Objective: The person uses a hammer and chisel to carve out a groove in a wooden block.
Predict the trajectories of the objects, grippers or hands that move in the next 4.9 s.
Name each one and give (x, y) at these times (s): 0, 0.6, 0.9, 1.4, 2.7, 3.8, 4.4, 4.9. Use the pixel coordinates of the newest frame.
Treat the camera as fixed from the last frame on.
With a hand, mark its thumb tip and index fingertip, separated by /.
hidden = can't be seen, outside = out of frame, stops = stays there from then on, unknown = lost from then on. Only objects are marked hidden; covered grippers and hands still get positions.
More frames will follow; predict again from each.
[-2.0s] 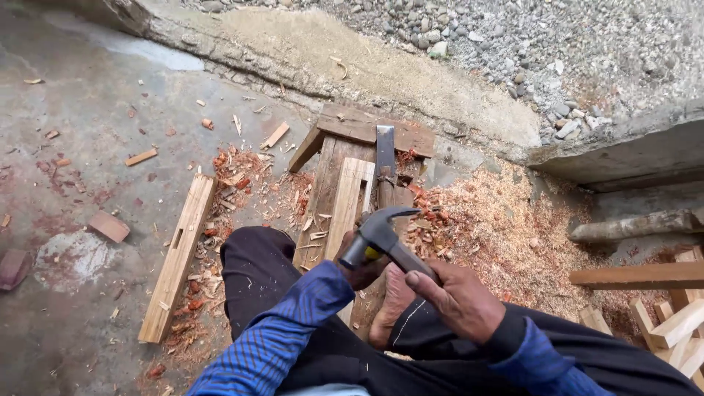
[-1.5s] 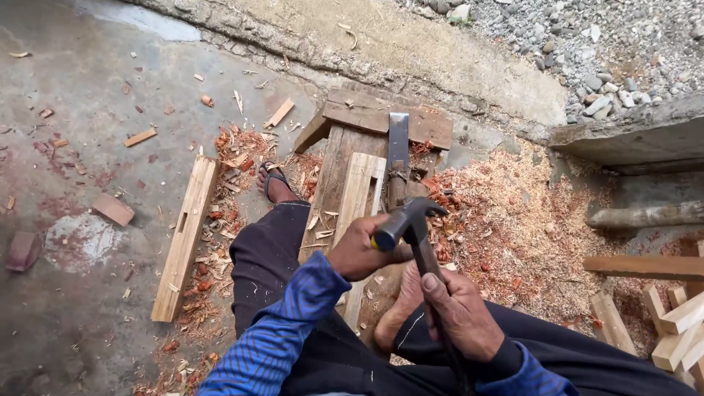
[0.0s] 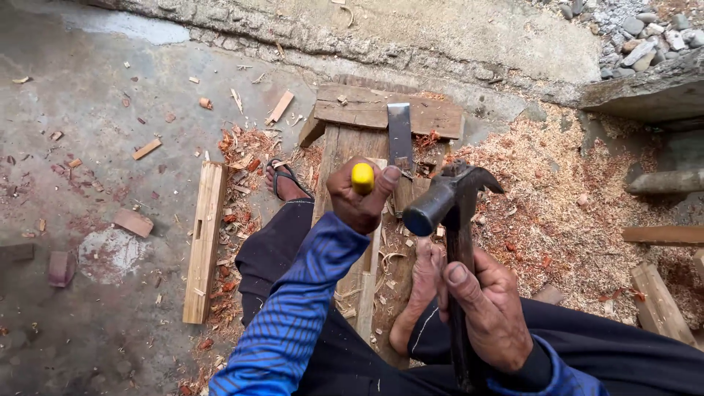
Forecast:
claw hammer with dark wooden handle: (459, 251) (419, 288) (408, 277) (382, 348) stops
yellow-handled chisel: (362, 178) (353, 314) (350, 367) outside (360, 306) (362, 316) (361, 279) (364, 293)
left hand: (392, 171)/(377, 181) (379, 324)/(369, 293) (380, 369)/(365, 351) outside (353, 340)/(358, 313) (353, 334)/(357, 313) (354, 308)/(358, 290) (353, 311)/(358, 294)
right hand: (454, 269)/(440, 274) (414, 274)/(413, 277) (398, 270)/(402, 267) (433, 329)/(381, 336) (369, 302)/(356, 301) (369, 302)/(353, 303) (370, 292)/(354, 294) (371, 278)/(354, 280)

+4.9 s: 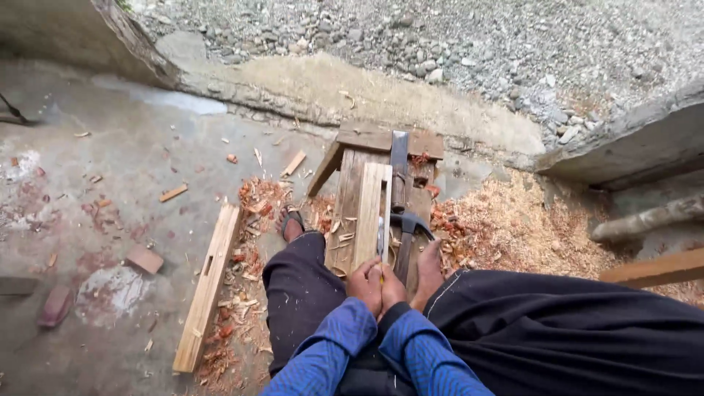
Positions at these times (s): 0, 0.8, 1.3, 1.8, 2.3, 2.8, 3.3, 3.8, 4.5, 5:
yellow-handled chisel: (381, 262) (381, 246) (381, 260) (383, 235) (379, 258) (377, 267) (383, 210) (380, 256) (380, 244) (383, 238)
left hand: (374, 267)/(376, 257) (378, 252)/(379, 241) (377, 259)/(380, 249) (377, 260)/(379, 252) (375, 263)/(378, 256) (376, 271)/(378, 265) (381, 207)/(383, 206) (379, 260)/(378, 247) (380, 248)/(381, 240) (381, 241)/(382, 233)
right hand: (385, 255)/(370, 258) (385, 242)/(371, 241) (387, 257)/(375, 255) (388, 259)/(374, 261) (384, 259)/(370, 261) (385, 256)/(368, 256) (383, 248)/(367, 246) (385, 262)/(380, 250) (384, 254)/(378, 244) (388, 248)/(382, 238)

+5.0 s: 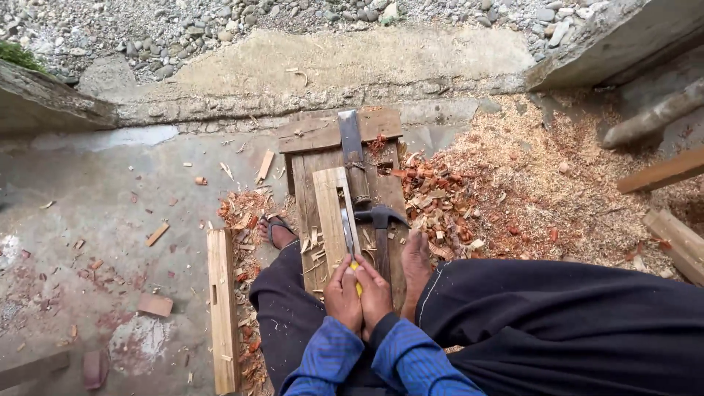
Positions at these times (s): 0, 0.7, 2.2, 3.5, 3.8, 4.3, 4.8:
yellow-handled chisel: (353, 261) (359, 275) (351, 229) (356, 250) (355, 232) (357, 255) (354, 237)
left hand: (349, 269)/(351, 255) (349, 283)/(352, 269) (344, 245)/(348, 235) (348, 246)/(350, 236) (350, 248)/(350, 234) (352, 264)/(354, 253) (350, 251)/(351, 240)
right hand: (361, 271)/(354, 258) (363, 275)/(357, 259) (362, 250)/(355, 237) (361, 249)/(357, 237) (360, 249)/(355, 233) (363, 260)/(358, 248) (360, 246)/(355, 234)

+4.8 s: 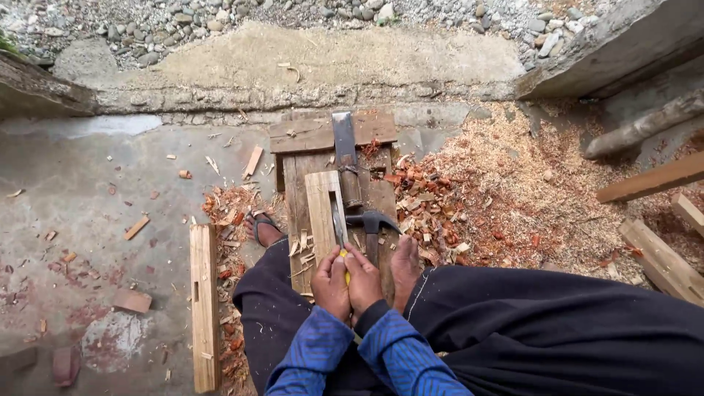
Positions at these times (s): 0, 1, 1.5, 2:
yellow-handled chisel: (343, 252) (374, 260) (450, 260) outside
long pale wooden block with groove: (329, 239) (329, 239) (330, 249) (312, 287)
left hand: (339, 266)/(340, 255) (337, 299)/(336, 266) (360, 293)/(300, 257) (328, 307)/(281, 271)
right hand: (350, 261)/(344, 249) (392, 271)/(367, 264) (610, 199)/(545, 198) outside/(624, 278)

